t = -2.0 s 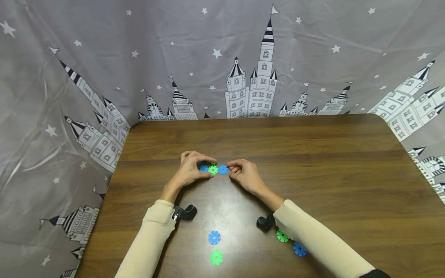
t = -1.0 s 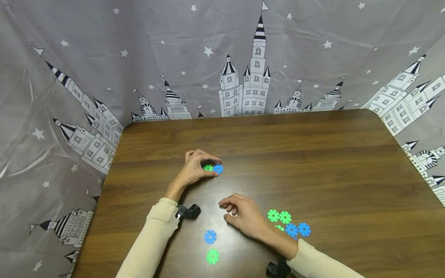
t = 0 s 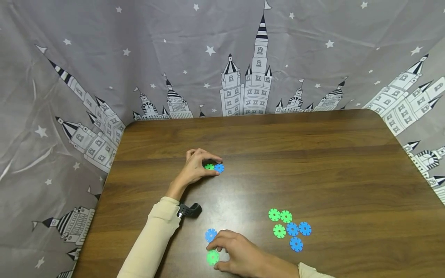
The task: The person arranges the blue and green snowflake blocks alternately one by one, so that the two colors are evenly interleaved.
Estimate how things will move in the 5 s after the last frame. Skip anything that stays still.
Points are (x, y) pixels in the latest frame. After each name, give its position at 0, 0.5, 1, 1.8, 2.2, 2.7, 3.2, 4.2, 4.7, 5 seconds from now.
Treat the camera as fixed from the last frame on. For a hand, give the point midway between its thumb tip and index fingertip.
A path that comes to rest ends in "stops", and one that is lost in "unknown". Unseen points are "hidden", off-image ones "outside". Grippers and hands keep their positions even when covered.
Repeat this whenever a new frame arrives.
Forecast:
green snowflake block: (213, 257) (213, 258) (215, 258) (217, 259) (217, 258) (218, 252) (222, 238) (227, 213) (227, 203) (228, 193)
right hand: (202, 256) (202, 258) (206, 259) (206, 260) (206, 259) (207, 253) (211, 238) (216, 213) (215, 203) (217, 192)

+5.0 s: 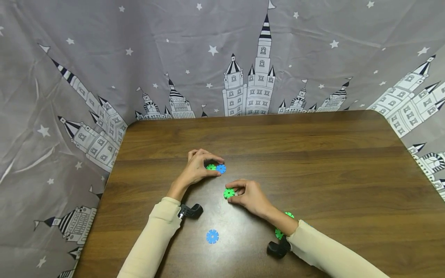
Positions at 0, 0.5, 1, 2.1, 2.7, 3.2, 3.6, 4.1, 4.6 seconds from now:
green snowflake block: (229, 194) (231, 180) (232, 175) (231, 169) stops
left hand: (214, 168) (214, 168) (214, 168) (214, 167) (214, 168) (219, 166) (226, 169) stops
right hand: (219, 193) (221, 179) (221, 174) (221, 168) (222, 169) (223, 168) (224, 194) (209, 229) (203, 237)

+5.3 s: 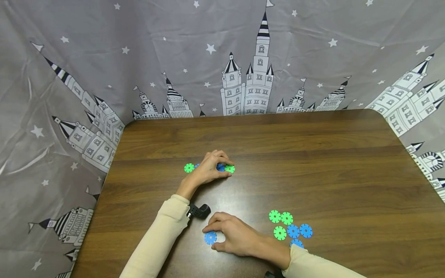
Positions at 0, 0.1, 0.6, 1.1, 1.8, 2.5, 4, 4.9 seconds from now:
blue snowflake block: (211, 238) (211, 238) (210, 239) (211, 239) (216, 237) (230, 220) (239, 188) (241, 174)
right hand: (198, 238) (199, 237) (199, 239) (201, 239) (206, 238) (220, 220) (228, 187) (231, 174)

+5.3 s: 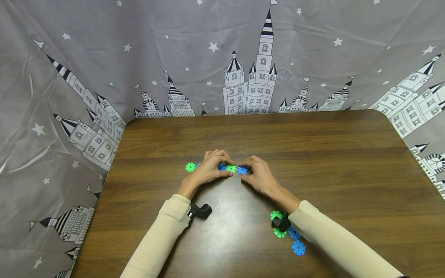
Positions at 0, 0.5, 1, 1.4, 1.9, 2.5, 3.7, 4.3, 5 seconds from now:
left hand: (226, 170) (226, 169) (226, 170) (226, 169) (227, 168) (235, 169) unknown
right hand: (232, 170) (232, 169) (232, 168) (232, 168) (236, 167) (254, 179) (266, 215) stops

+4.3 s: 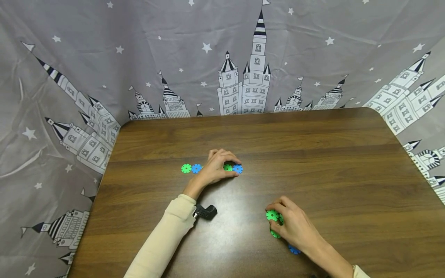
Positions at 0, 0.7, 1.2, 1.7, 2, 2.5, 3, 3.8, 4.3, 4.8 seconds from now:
green snowflake block: (272, 215) (271, 215) (272, 214) (271, 213) (269, 212) (267, 205) (264, 198) (258, 185) (254, 177) (251, 172)
right hand: (261, 216) (261, 215) (261, 215) (260, 213) (260, 212) (258, 205) (254, 198) (248, 185) (244, 177) (241, 172)

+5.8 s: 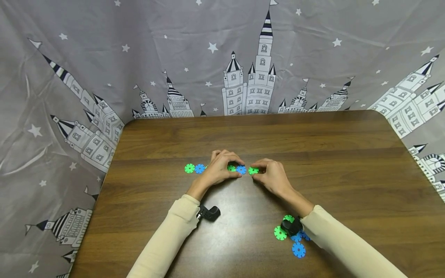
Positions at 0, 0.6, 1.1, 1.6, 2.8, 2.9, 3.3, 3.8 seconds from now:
right hand: (244, 170) (243, 170) (243, 169) (243, 169) (243, 169) (244, 169) (258, 174) (278, 198)

